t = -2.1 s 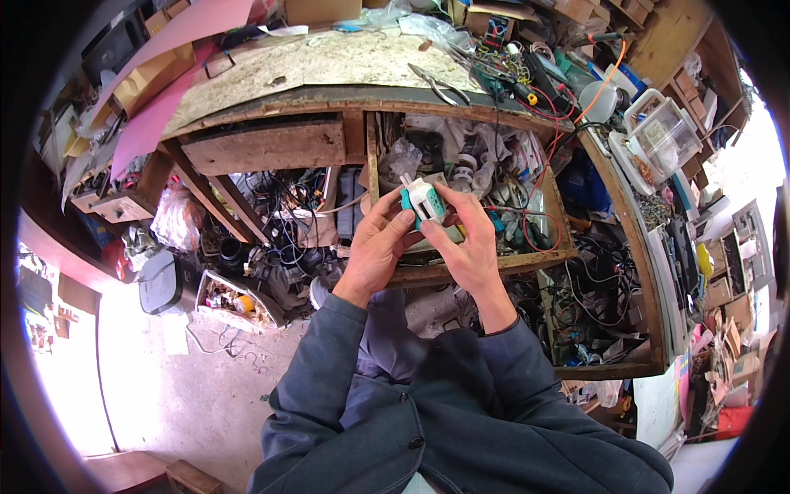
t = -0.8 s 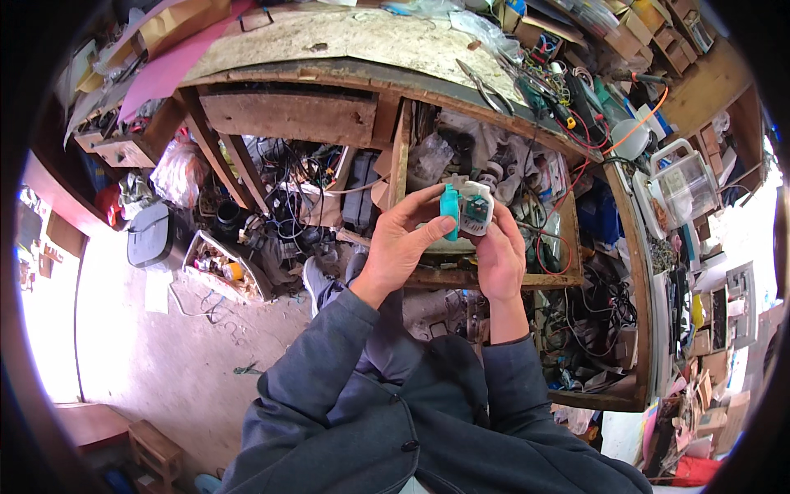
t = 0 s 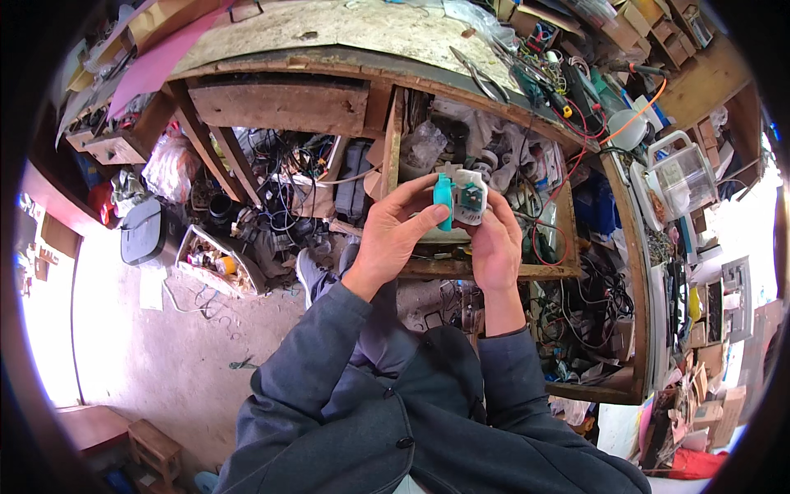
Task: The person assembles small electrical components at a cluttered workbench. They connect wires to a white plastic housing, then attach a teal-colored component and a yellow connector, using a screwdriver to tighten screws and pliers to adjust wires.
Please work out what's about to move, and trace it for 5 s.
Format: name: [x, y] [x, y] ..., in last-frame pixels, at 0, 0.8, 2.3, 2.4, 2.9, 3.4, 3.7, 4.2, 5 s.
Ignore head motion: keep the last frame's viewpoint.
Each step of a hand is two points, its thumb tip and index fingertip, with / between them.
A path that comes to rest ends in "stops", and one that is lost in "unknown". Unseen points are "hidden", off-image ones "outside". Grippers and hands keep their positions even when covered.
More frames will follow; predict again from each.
teal and white plastic plug-in device: [460, 199] [451, 201] [442, 202] [443, 204] [446, 204] [446, 206] stops
left hand: [443, 209]/[438, 176] [443, 207]/[433, 176] [430, 207]/[429, 180] [430, 207]/[431, 181] [440, 214]/[436, 181] [442, 224]/[435, 182] stops
right hand: [487, 211]/[474, 183] [479, 216]/[468, 183] [449, 224]/[460, 188] [450, 224]/[461, 189] [450, 226]/[461, 188] [449, 234]/[461, 191] [448, 239]/[465, 196] stops

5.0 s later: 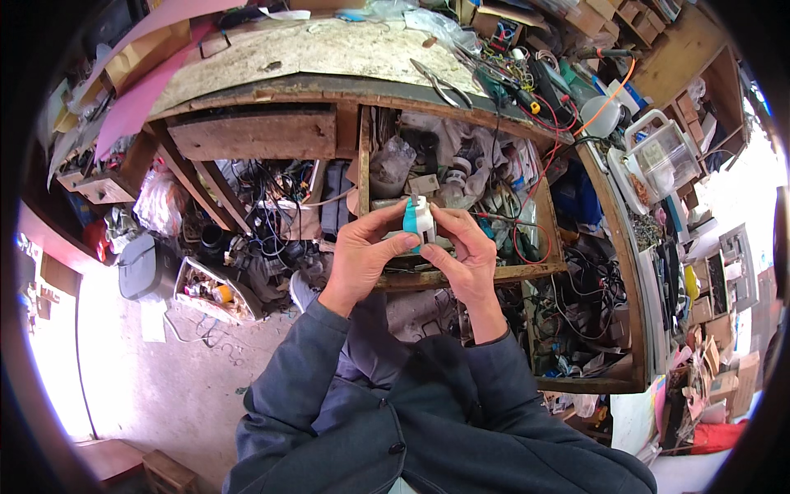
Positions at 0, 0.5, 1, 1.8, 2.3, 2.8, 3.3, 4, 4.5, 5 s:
teal and white plastic plug-in device: [418, 224] [408, 219] [422, 228] [417, 216] [426, 206] [412, 201] [407, 191] [410, 190] [414, 195] [414, 195]
left hand: [415, 241]/[410, 200] [419, 235]/[408, 203] [424, 245]/[408, 198] [413, 223]/[412, 201] [395, 200]/[407, 191] [405, 199]/[408, 184] [407, 198]/[396, 172] [413, 201]/[397, 168] [417, 201]/[406, 172] [418, 203]/[406, 174]
right hand: [422, 250]/[432, 209] [417, 251]/[426, 219] [432, 234]/[431, 214] [430, 212]/[425, 204] [433, 213]/[437, 193] [444, 218]/[428, 202] [456, 69]/[454, 69] [427, 132]/[424, 131] [420, 178]/[419, 170] [418, 166]/[419, 165]

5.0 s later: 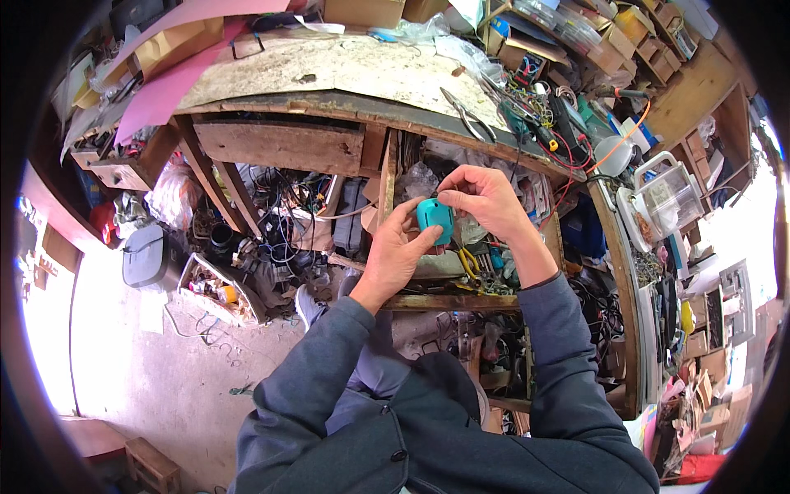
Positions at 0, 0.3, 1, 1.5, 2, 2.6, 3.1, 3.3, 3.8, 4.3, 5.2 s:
black and orange screwdriver: hidden hidden hidden hidden hidden hidden [487, 236] [507, 212] [473, 216] [468, 226] [475, 234]
left hand: [438, 229]/[427, 200] [440, 232]/[427, 202] [425, 219]/[415, 195] [427, 221]/[413, 201] [428, 220]/[418, 204] [431, 220]/[422, 205] [432, 220]/[425, 205] [433, 221]/[427, 207] [436, 224]/[433, 210] [438, 227]/[434, 215] [438, 229]/[437, 219]
right hand: [442, 195]/[442, 193] [452, 134]/[454, 134] [453, 172]/[457, 176] [441, 230]/[448, 230] [444, 227]/[453, 231] [471, 289]/[467, 278] [486, 256]/[487, 225] [490, 230]/[517, 172] [458, 231]/[482, 178] [463, 232]/[462, 189] [457, 236]/[470, 193]

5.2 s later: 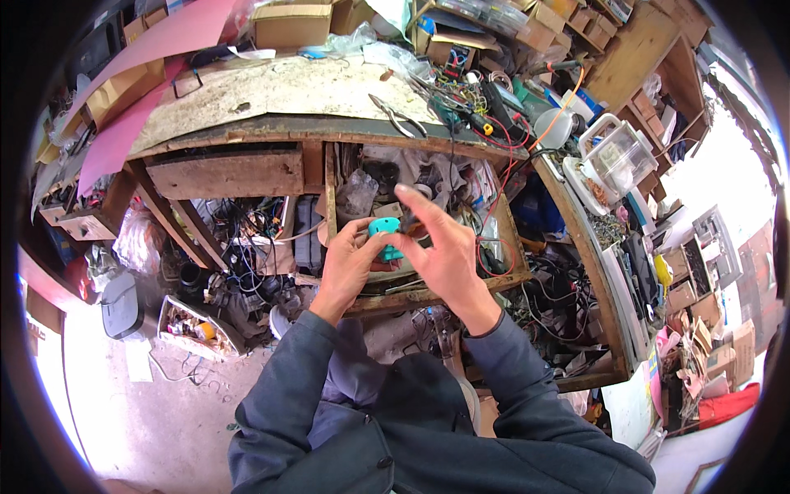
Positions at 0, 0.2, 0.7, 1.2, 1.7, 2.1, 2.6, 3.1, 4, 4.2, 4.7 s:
teal and white plastic plug-in device: [385, 237] [384, 236] [388, 237] [390, 239] [392, 239] [404, 239] [406, 238] [402, 240] [399, 244] [400, 242] [395, 236]
black and orange screwdriver: [413, 227] [406, 226] [433, 201] [410, 205] [413, 190] [419, 203] [422, 200] [426, 211] [421, 201] [422, 204] [436, 222]
left hand: [383, 231]/[382, 221] [383, 230]/[382, 219] [386, 233]/[382, 219] [388, 234]/[385, 222] [394, 238]/[391, 227] [405, 237]/[398, 226] [404, 237]/[400, 229] [400, 235]/[396, 227] [398, 237]/[394, 227] [399, 237]/[395, 227] [394, 233]/[387, 220]
right hand: [397, 233]/[400, 189] [396, 240]/[398, 195] [414, 215]/[431, 172] [401, 217]/[404, 177] [409, 214]/[394, 187] [407, 211]/[419, 159] [411, 209]/[414, 165] [408, 211]/[416, 169] [408, 211]/[416, 167] [401, 213]/[421, 166] [420, 227]/[435, 185]

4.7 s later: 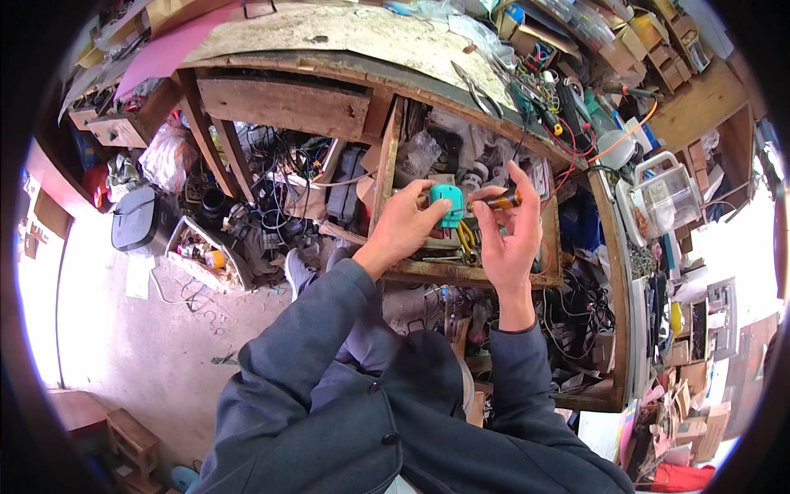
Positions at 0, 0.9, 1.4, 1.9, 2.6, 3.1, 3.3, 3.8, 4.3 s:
black and orange screwdriver: [499, 203] [486, 196] [475, 205] [476, 205] [484, 208] [481, 203] [484, 205] hidden hidden
left hand: [448, 203]/[441, 188] [448, 201]/[444, 192] [447, 201]/[442, 191] [446, 201]/[442, 190] [447, 205]/[440, 193] [446, 201]/[440, 191] [446, 206]/[439, 191] [447, 217]/[440, 186] [455, 217]/[448, 186]
right hand: [481, 203]/[508, 166] [468, 205]/[493, 165] [459, 211]/[483, 174] [455, 214]/[477, 177] [461, 210]/[492, 176] [454, 210]/[488, 173] [462, 208]/[499, 173] [471, 227]/[485, 199] [469, 221]/[471, 190]

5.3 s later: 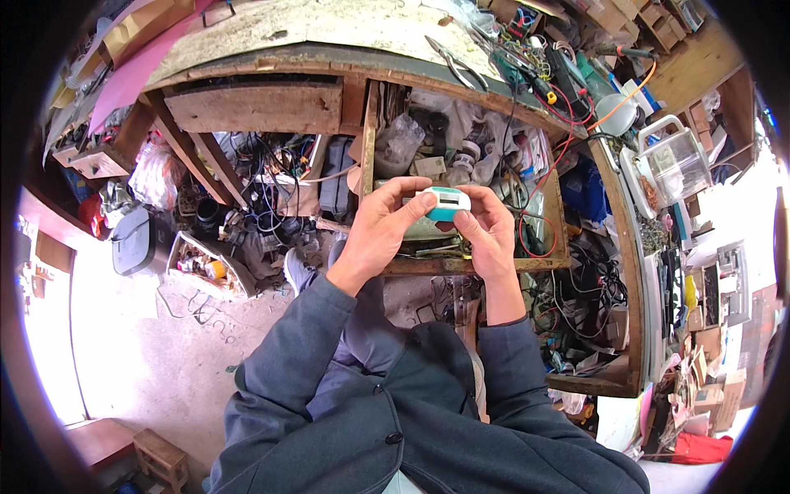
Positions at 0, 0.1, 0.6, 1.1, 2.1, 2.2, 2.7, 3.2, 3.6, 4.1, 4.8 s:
right hand: [457, 213]/[456, 189] [456, 214]/[455, 188] [456, 215]/[455, 185] [462, 210]/[453, 192] [459, 217]/[458, 193] [457, 219]/[460, 192] [456, 220]/[463, 190] [459, 216]/[461, 191] [462, 215]/[460, 194] [453, 224]/[470, 183] [448, 227]/[471, 183]

